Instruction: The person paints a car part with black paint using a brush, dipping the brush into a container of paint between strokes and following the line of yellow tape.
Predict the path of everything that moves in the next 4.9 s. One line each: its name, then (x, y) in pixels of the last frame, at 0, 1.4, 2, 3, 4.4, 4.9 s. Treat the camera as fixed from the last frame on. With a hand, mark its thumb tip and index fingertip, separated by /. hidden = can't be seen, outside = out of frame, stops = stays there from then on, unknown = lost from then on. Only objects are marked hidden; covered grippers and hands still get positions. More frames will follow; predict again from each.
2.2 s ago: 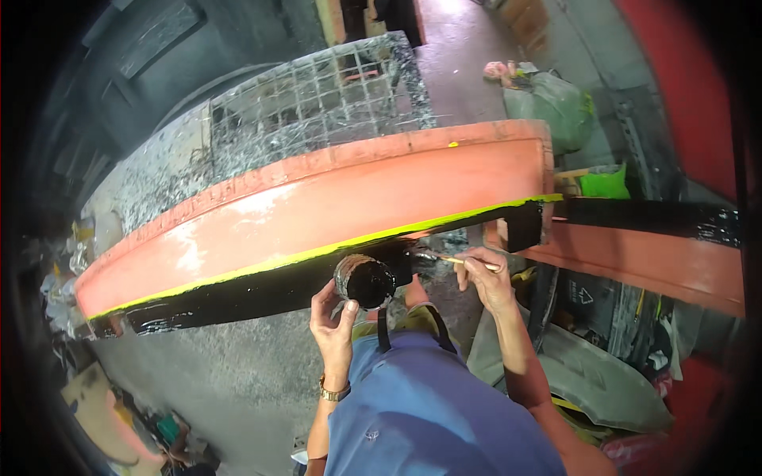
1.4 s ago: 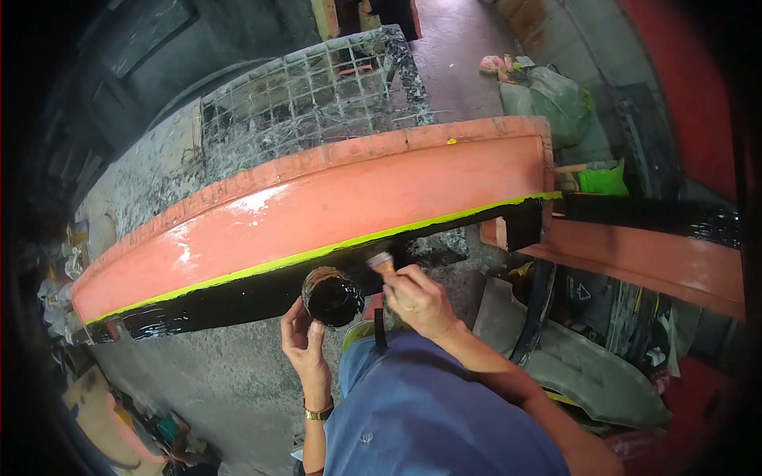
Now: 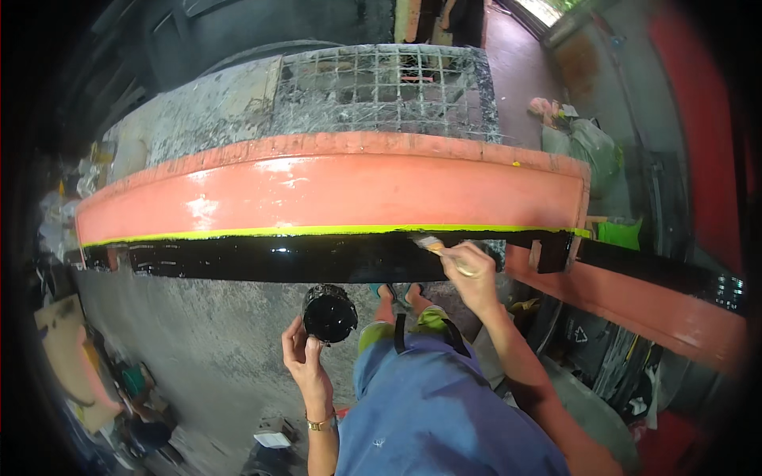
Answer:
small container of black paint: (330, 314) (344, 330) (264, 290) (300, 277) (228, 293) (195, 305)
wooden-handled paintbrush: (443, 252) (471, 295) (272, 313) (394, 283) (407, 257) (266, 253)
left hand: (311, 335)/(300, 319) (331, 352)/(320, 338) (267, 313)/(252, 286) (282, 292)/(276, 267) (207, 308)/(208, 294) (179, 322)/(179, 309)
right hand: (445, 258)/(444, 252) (479, 302)/(477, 294) (282, 334)/(274, 322) (409, 289)/(401, 283) (416, 250)/(409, 258) (247, 268)/(262, 263)

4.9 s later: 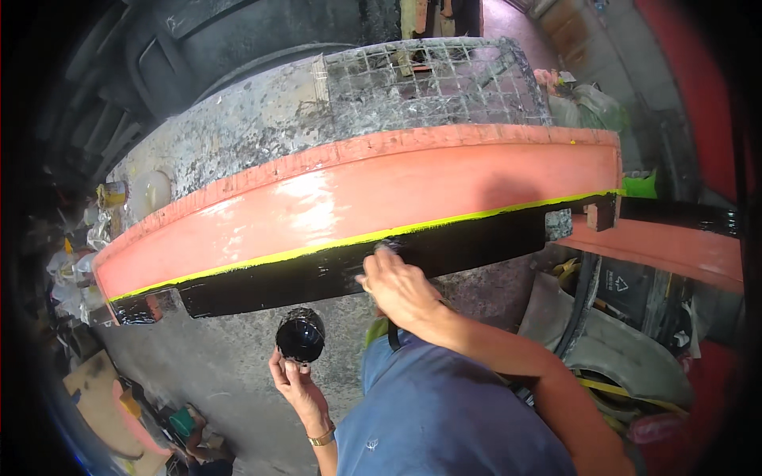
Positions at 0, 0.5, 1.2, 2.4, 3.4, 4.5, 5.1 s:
small container of black paint: (300, 336) (300, 323) (291, 340) (193, 353) (200, 331) (213, 329) (201, 336)
wooden-handled paintbrush: (381, 259) (503, 241) (357, 294) (233, 311) (194, 317) (210, 302) (257, 288)
left hand: (288, 360)/(277, 345) (284, 348)/(277, 331) (279, 363)/(271, 348) (189, 366)/(185, 354) (196, 344)/(193, 335) (209, 339)/(206, 331) (197, 349)/(194, 342)
right hand: (361, 280)/(378, 270) (519, 231)/(511, 239) (348, 316)/(356, 294) (229, 317)/(239, 309) (201, 331)/(195, 322) (208, 300)/(214, 298) (260, 291)/(267, 288)

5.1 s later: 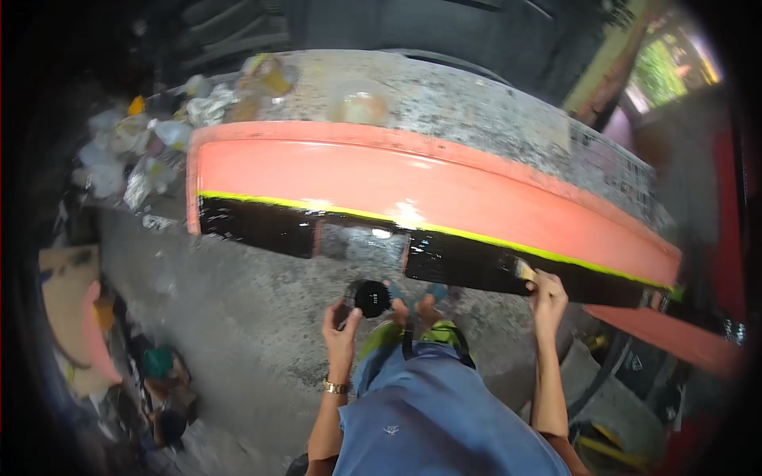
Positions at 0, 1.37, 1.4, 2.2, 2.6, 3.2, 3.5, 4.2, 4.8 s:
small container of black paint: (369, 297) (263, 276) (263, 275) (251, 268) (253, 271) (259, 256) (246, 252) (240, 265) (229, 265)
wooden-handled paintbrush: (527, 273) (370, 245) (373, 243) (309, 286) (308, 285) (275, 264) (303, 232) (340, 229) (361, 235)
left hand: (358, 311)/(346, 300) (247, 286)/(247, 268) (247, 286)/(247, 268) (235, 279)/(235, 262) (238, 281)/(238, 263) (250, 273)/(245, 251) (235, 265)/(229, 248) (225, 279)/(222, 265) (212, 277)/(213, 266)
right hand: (543, 276)/(536, 276) (358, 258)/(366, 246) (365, 256)/(375, 244) (313, 314)/(310, 292) (309, 308)/(310, 291) (282, 262)/(283, 261) (311, 244)/(311, 236) (346, 246)/(339, 231) (365, 245)/(362, 230)

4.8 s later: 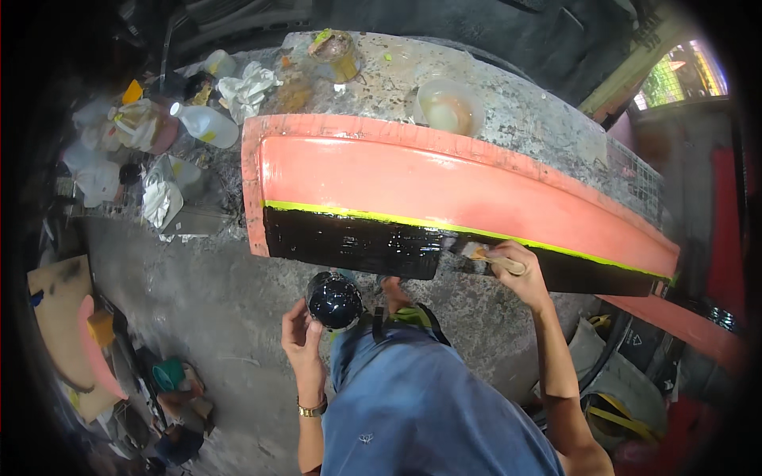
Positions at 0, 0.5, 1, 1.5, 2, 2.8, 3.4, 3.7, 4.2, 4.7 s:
small container of black paint: (333, 300) (258, 296) (229, 286) (237, 284) (228, 283) (217, 281) stops
wooden-handled paintbrush: (491, 258) (409, 250) (303, 232) (435, 246) (341, 234) (280, 232) (302, 251) (313, 252) (301, 230) (294, 263)
left hand: (316, 319)/(304, 302) (237, 312)/(235, 294) (208, 299)/(208, 282) (214, 297)/(217, 280) (211, 298)/(208, 279) (196, 294)/(199, 278) stops
right hand: (496, 267)/(491, 253) (397, 264)/(409, 250) (291, 249)/(304, 236) (450, 241)/(440, 244) (329, 241)/(344, 236) (281, 236)/(286, 227) (311, 254)/(308, 250) (323, 250)/(319, 250) (310, 238)/(307, 230) (298, 265)/(297, 259)

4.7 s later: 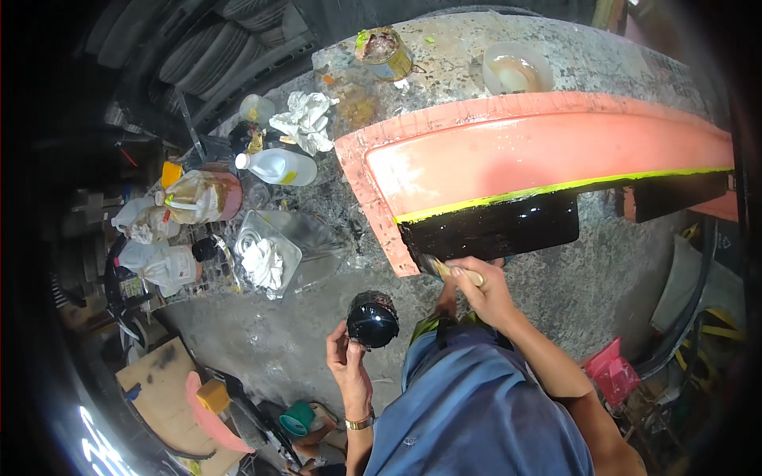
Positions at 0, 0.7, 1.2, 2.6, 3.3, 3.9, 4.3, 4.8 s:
small container of black paint: (373, 320) (381, 309) (419, 308) (414, 313) (360, 325) (367, 325) stops
wooden-handled paintbrush: (449, 271) (491, 240) (585, 211) (563, 212) (413, 263) (436, 244) (436, 243) (435, 254)
left hand: (353, 343)/(346, 324) (362, 332)/(354, 314) (401, 334)/(389, 315) (398, 336)/(381, 317) (345, 348)/(338, 331) (350, 348)/(341, 333) stops
right hand: (456, 272)/(450, 266) (502, 236)/(491, 237) (602, 207)/(591, 210) (563, 213)/(567, 205) (409, 271)/(415, 256) (444, 249)/(440, 238) (443, 255)/(440, 240) (444, 268)/(441, 252)

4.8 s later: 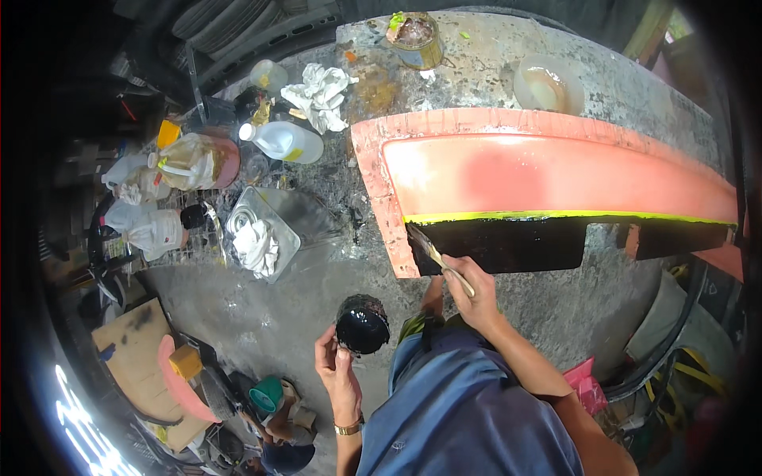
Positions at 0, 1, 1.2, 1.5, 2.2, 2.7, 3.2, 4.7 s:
small container of black paint: (362, 325) (379, 316) (376, 314) (416, 307) (465, 324) (528, 301) (544, 297) (525, 307)
wooden-handled paintbrush: (439, 261) (463, 294) (487, 281) (568, 275) (619, 275) (657, 278) (642, 253) (616, 259)
left hand: (344, 349)/(334, 327) (356, 340)/(348, 320) (356, 341)/(347, 316) (395, 333)/(383, 307) (452, 357)/(437, 330) (512, 330)/(500, 304) (533, 324)/(517, 296) (513, 330)/(495, 304)
right hand: (446, 276)/(445, 260) (472, 303)/(469, 292) (499, 284)/(494, 277) (576, 280)/(570, 273) (630, 282)/(624, 273) (653, 290)/(659, 280) (634, 268)/(643, 259) (625, 265)/(619, 264)

